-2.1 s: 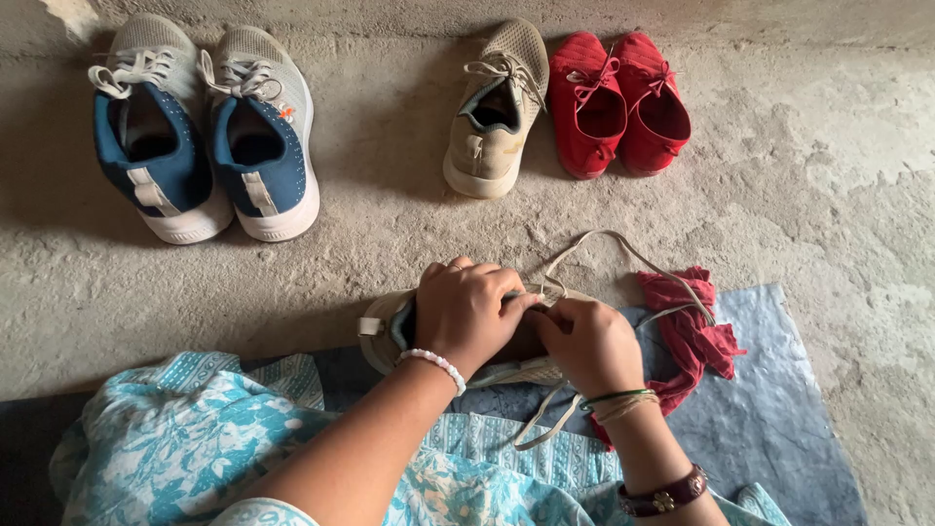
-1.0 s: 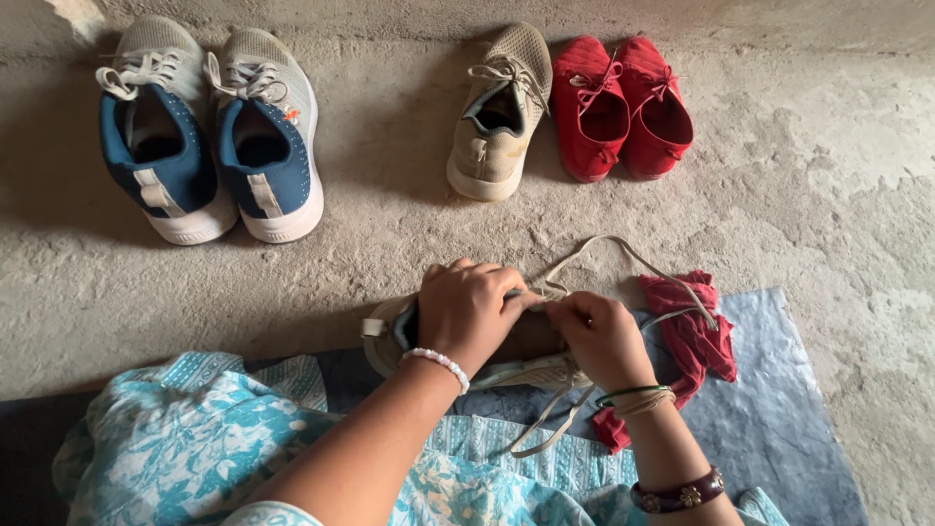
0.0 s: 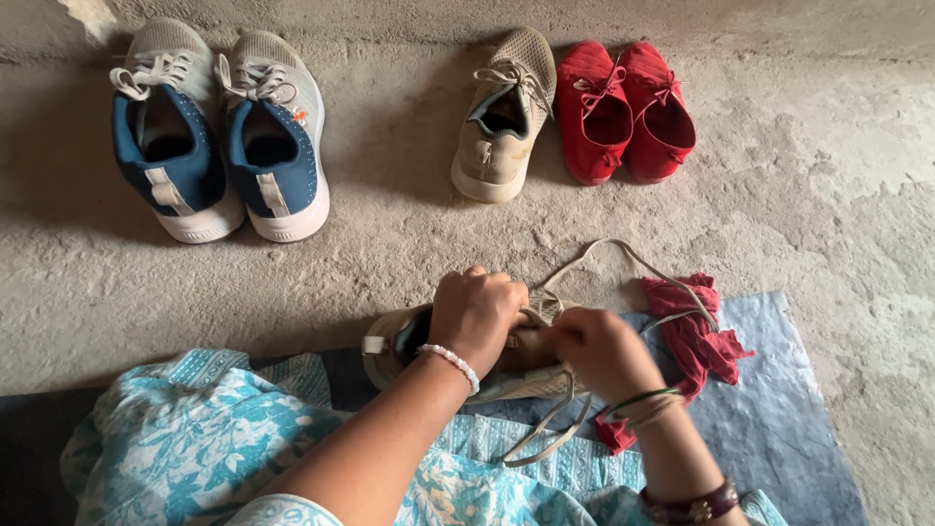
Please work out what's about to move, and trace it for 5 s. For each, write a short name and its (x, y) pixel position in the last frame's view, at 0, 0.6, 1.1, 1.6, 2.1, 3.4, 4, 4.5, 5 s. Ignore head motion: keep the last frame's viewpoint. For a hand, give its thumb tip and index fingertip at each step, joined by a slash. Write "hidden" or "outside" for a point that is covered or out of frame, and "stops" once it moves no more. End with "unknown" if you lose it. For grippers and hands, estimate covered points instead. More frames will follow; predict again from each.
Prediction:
beige mesh sneaker: (494, 351) (493, 350) (506, 358) (522, 376) (514, 376) (502, 372) (495, 369) (503, 388) (510, 375)
beige shoelace: (551, 304) (551, 306) (559, 315) (572, 326) (562, 339) (556, 334) (630, 338) (576, 327) (586, 329)
left hand: (522, 308)/(511, 310) (524, 318)/(516, 310) (529, 327)/(535, 323) (535, 398)/(541, 367) (538, 372)/(522, 344) (534, 332)/(501, 338) (522, 328)/(493, 332) (564, 380)/(526, 363) (528, 409)/(525, 394)
right hand: (554, 330)/(555, 334) (544, 346)/(562, 352) (563, 370)/(575, 370) (563, 370)/(573, 373) (553, 378)/(550, 368) (575, 368)/(571, 364) (716, 339)/(696, 344) (589, 379)/(602, 358) (598, 365)/(593, 359)

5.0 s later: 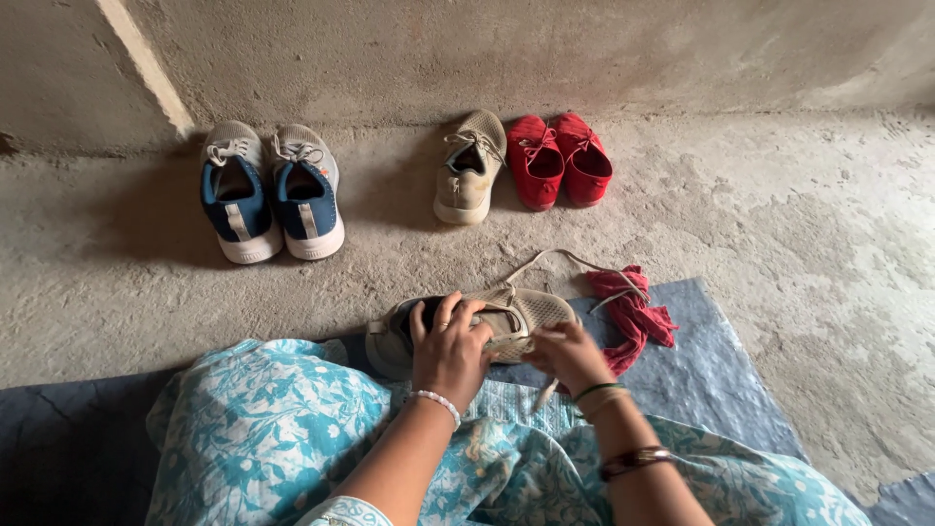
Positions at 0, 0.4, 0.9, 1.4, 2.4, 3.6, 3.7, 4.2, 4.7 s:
beige mesh sneaker: (475, 330) (476, 332) (467, 333) (470, 338) (472, 336) (489, 301) (490, 301) (484, 313) (490, 333)
beige shoelace: (533, 307) (569, 291) (543, 294) (516, 302) (515, 298) (537, 286) (538, 285) (532, 298) (528, 287)
left hand: (490, 354)/(486, 342) (491, 362)/(487, 346) (465, 319)/(470, 312) (491, 330)/(487, 316) (488, 315)/(486, 306) (479, 309)/(488, 259) (481, 294)/(491, 264) (510, 319)/(504, 300) (510, 307)/(501, 307)
right hand: (544, 331)/(543, 331) (645, 285)/(673, 250) (558, 315)/(559, 303) (505, 333)/(507, 326) (503, 322)/(513, 325) (531, 297)/(536, 296) (534, 298)/(538, 296) (527, 316)/(530, 312) (533, 316)/(529, 312)

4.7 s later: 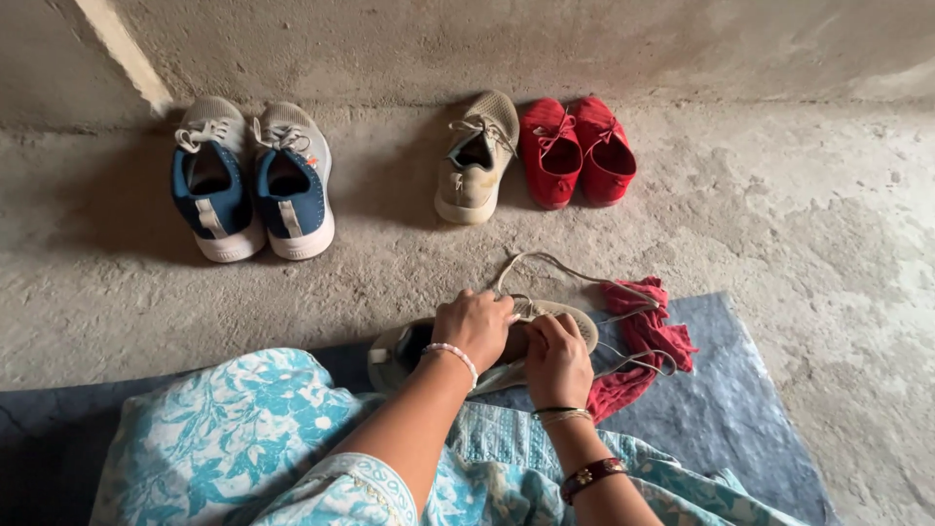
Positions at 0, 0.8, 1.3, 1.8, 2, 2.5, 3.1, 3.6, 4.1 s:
beige mesh sneaker: (486, 348) (479, 356) (480, 351) (470, 329) (471, 332) (467, 338) stops
beige shoelace: (532, 304) (547, 304) (539, 301) (522, 303) (523, 309) (520, 317) stops
left hand: (511, 318)/(501, 317) (549, 323)/(518, 324) (524, 352)/(507, 309) (498, 323)/(489, 315) (497, 330)/(486, 326) (510, 338)/(499, 345) (505, 341)/(496, 347) (504, 343)/(489, 347) (516, 338)/(509, 353)
right hand: (536, 333)/(531, 328) (567, 320)/(562, 322) (549, 332)/(564, 313) (537, 357)/(563, 323) (512, 371)/(516, 334) (512, 387)/(517, 331) (509, 377)/(510, 336) (514, 384)/(513, 340) (514, 434)/(531, 348)

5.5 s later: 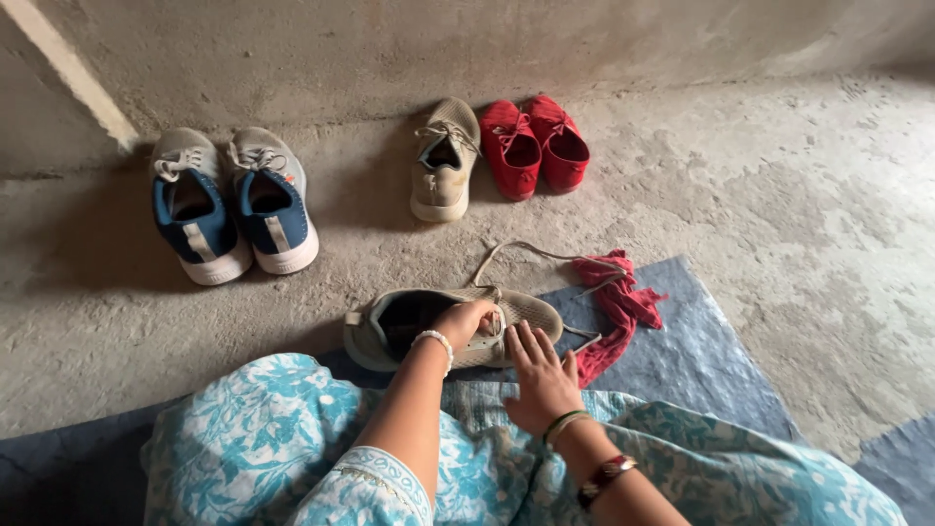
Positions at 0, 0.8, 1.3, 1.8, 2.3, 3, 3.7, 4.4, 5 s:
beige mesh sneaker: (456, 327) (454, 336) (455, 337) (455, 336) (453, 333) (462, 337) (456, 334) (471, 338) (485, 331)
beige shoelace: (500, 300) (497, 301) (499, 302) (500, 301) (497, 290) (493, 291) (501, 301) (515, 309) (514, 270)
left hand: (495, 303)/(498, 321) (483, 313)/(488, 322) (480, 319)/(497, 323) (480, 318)/(498, 326) (499, 307)/(499, 312) (486, 301)/(480, 308) (481, 301)/(465, 275) (483, 324)/(478, 300) (479, 298)/(477, 309)
right hand: (503, 398)/(510, 322) (485, 423)/(513, 318) (484, 424)/(514, 318) (482, 422)/(515, 318) (491, 402)/(514, 312) (498, 313)/(506, 314) (513, 323)/(516, 315) (510, 328)/(541, 334) (516, 301)/(524, 307)

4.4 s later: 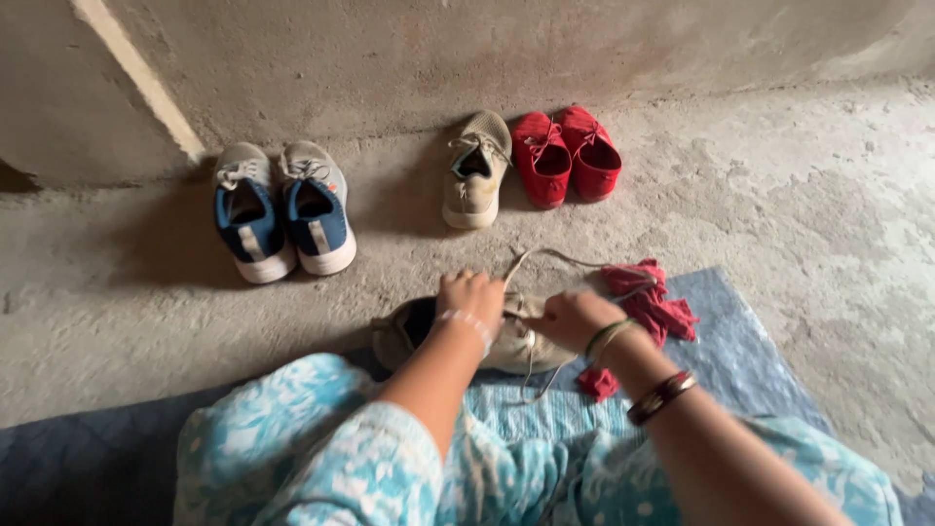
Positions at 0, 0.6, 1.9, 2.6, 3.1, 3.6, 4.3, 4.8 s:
beige mesh sneaker: (485, 333) (499, 327) (510, 314) (511, 313) (511, 310) (513, 307) (513, 305) (509, 315)
beige shoelace: (526, 305) (527, 274) (538, 270) stops
left hand: (497, 320)/(493, 297) (495, 295)/(493, 305) (531, 278)/(528, 280) (531, 274)/(524, 278) (527, 272)/(517, 276) (533, 268)/(523, 272) (528, 265)/(521, 268) (515, 289)/(510, 279)
right hand: (521, 323)/(553, 331) (528, 298)/(537, 304) (548, 292)/(547, 290) (544, 291)/(553, 290) (547, 289)/(547, 289) (550, 284)/(549, 282) (549, 289)/(545, 284) (562, 279)/(566, 279)

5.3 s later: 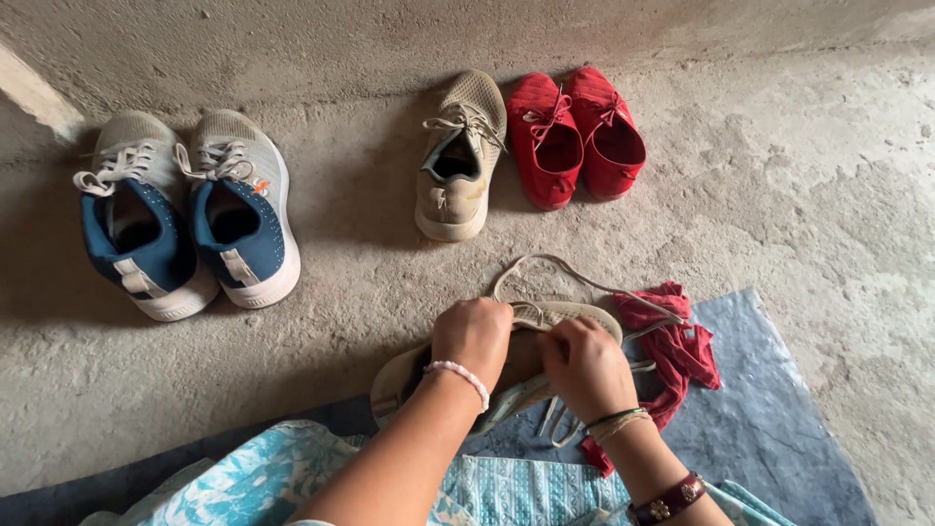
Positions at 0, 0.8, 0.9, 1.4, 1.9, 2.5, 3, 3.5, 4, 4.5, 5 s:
left hand: (487, 320)/(493, 327) (540, 346)/(513, 324) (552, 379)/(509, 328) (533, 353)/(510, 332) (554, 381)/(499, 315) (510, 339)/(492, 326) (521, 326)/(514, 322) (522, 315)/(516, 318) stops
right hand: (542, 340)/(553, 342) (551, 328)/(555, 338) (552, 321)/(552, 341) (546, 321)/(541, 334) (547, 321)/(559, 346) (531, 328)/(550, 339) (543, 317)/(559, 332) (546, 314)/(553, 327) (554, 312)/(556, 332) (547, 316)/(557, 337) (537, 324)/(541, 327)

